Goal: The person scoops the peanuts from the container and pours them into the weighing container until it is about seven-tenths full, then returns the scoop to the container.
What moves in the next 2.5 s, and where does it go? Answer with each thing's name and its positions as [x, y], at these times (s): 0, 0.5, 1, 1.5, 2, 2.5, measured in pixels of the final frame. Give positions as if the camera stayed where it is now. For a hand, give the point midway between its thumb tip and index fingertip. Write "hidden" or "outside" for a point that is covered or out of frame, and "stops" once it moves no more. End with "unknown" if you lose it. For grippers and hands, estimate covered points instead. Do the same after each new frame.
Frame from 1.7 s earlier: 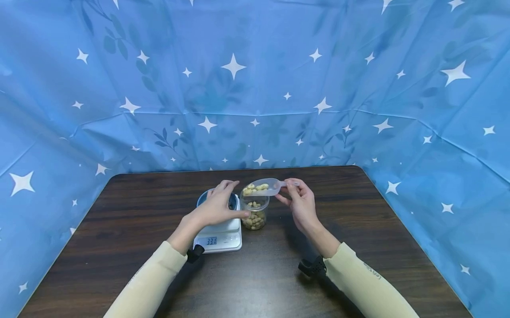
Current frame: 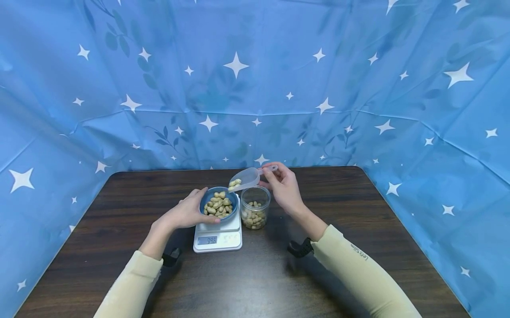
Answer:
translucent plastic scoop: [250, 178] [250, 177] [252, 177] [263, 178] [261, 190] [259, 192]
left hand: [216, 203] [217, 203] [216, 203] [228, 195] [245, 195] [251, 194]
right hand: [266, 169] [264, 169] [267, 168] [278, 167] [267, 178] [265, 180]

